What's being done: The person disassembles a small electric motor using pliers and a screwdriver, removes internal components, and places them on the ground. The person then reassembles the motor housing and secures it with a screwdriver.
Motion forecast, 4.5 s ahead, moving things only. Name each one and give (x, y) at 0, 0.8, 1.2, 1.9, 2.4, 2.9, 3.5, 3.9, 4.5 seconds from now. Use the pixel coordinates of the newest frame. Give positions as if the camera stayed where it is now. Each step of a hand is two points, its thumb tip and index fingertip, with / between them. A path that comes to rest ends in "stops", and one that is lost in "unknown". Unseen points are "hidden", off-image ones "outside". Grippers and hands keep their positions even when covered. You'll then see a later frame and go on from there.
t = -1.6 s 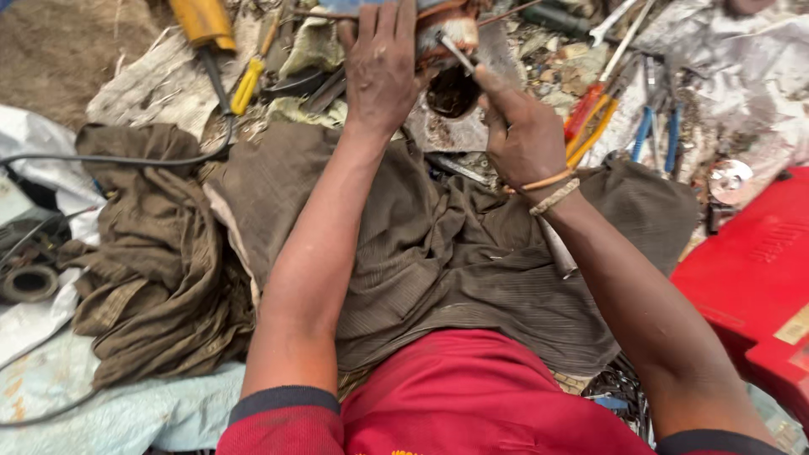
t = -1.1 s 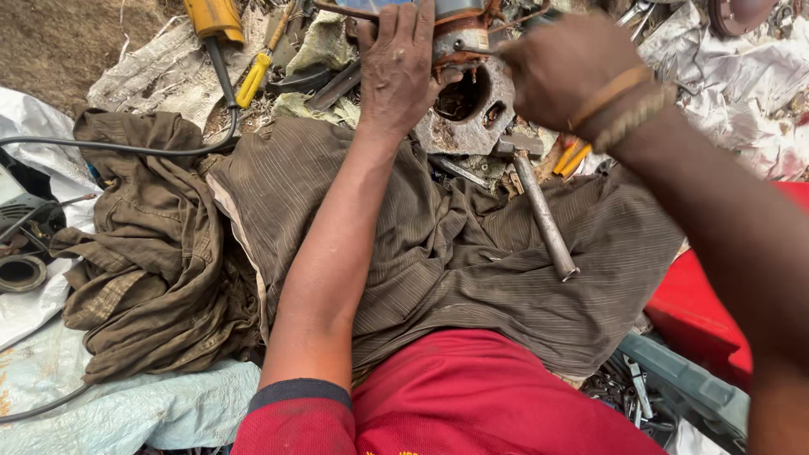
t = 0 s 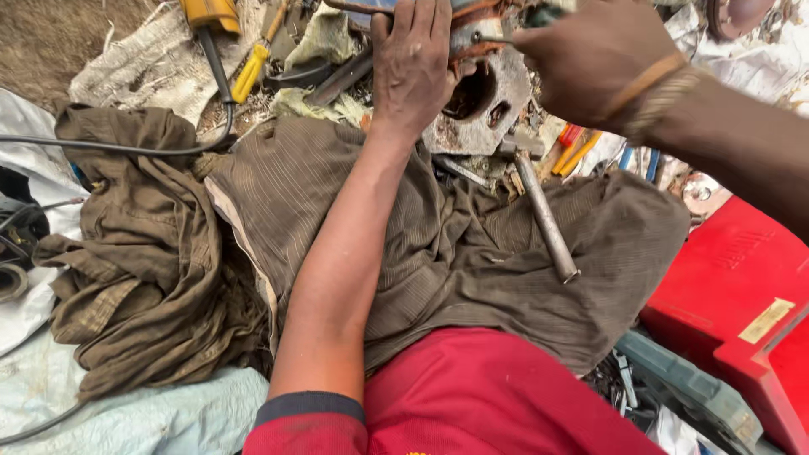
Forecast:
small electric motor with blue fan blades: (468, 18) (454, 17) (460, 14) (459, 0) outside outside outside outside outside
blue-handled screwdriver: (509, 40) (518, 61) (522, 70) (505, 87) (453, 196) (464, 183) stops
yellow-handled pliers: (578, 148) (578, 148) (578, 148) (578, 148) (578, 148) (572, 129) (691, 103) (545, 79) (555, 56)
left hand: (451, 55)/outside (443, 60)/outside (457, 61)/outside (449, 68)/outside (466, 30)/outside (448, 15)/outside (430, 29)/outside (441, 30)/outside (440, 30)/outside
right hand: (538, 78)/(516, 61) (520, 62)/(530, 59) (533, 86)/(517, 68) (507, 109)/(515, 76) (469, 198)/(478, 183) (556, 130)/(581, 116) (654, 117)/(683, 74) (549, 108)/(557, 44) (569, 57)/(543, 23)

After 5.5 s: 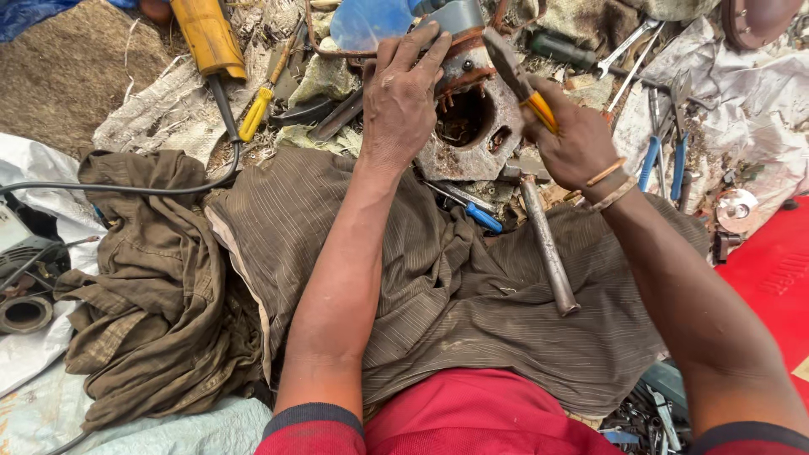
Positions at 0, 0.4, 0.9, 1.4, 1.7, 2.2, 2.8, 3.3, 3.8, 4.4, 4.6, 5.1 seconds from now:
small electric motor with blue fan blades: (458, 30) (460, 26) (460, 24) (456, 31) (451, 30) (464, 31) (457, 47) (464, 31) (463, 30) (464, 24) (460, 20) (462, 17)
blue-handled screwdriver: (468, 209) (468, 209) (468, 209) (468, 209) (468, 209) (468, 209) (468, 209) (515, 196) (514, 111) (510, 102) (498, 73) (528, 85)
yellow-handled pliers: (531, 96) (539, 70) (531, 63) (524, 82) (516, 95) (653, 117) (654, 157) stops
left hand: (433, 70)/(443, 37) (434, 66)/(446, 35) (430, 64)/(436, 14) (441, 70)/(430, 13) (436, 69)/(424, 12) (452, 77)/(459, 50) (459, 80)/(464, 68) (469, 99)/(445, 26) (482, 93)/(450, 26) (472, 93)/(452, 27) (466, 83)/(448, 21) (467, 77)/(449, 16)
right hand: (530, 112)/(525, 90) (548, 76)/(523, 48) (556, 56)/(514, 49) (531, 101)/(538, 91) (499, 120)/(505, 121) (638, 115)/(630, 120) (574, 184)/(570, 176) (516, 207)/(520, 193) (523, 144)/(517, 117) (526, 123)/(520, 95) (515, 106)/(509, 77) (531, 110)/(533, 85)

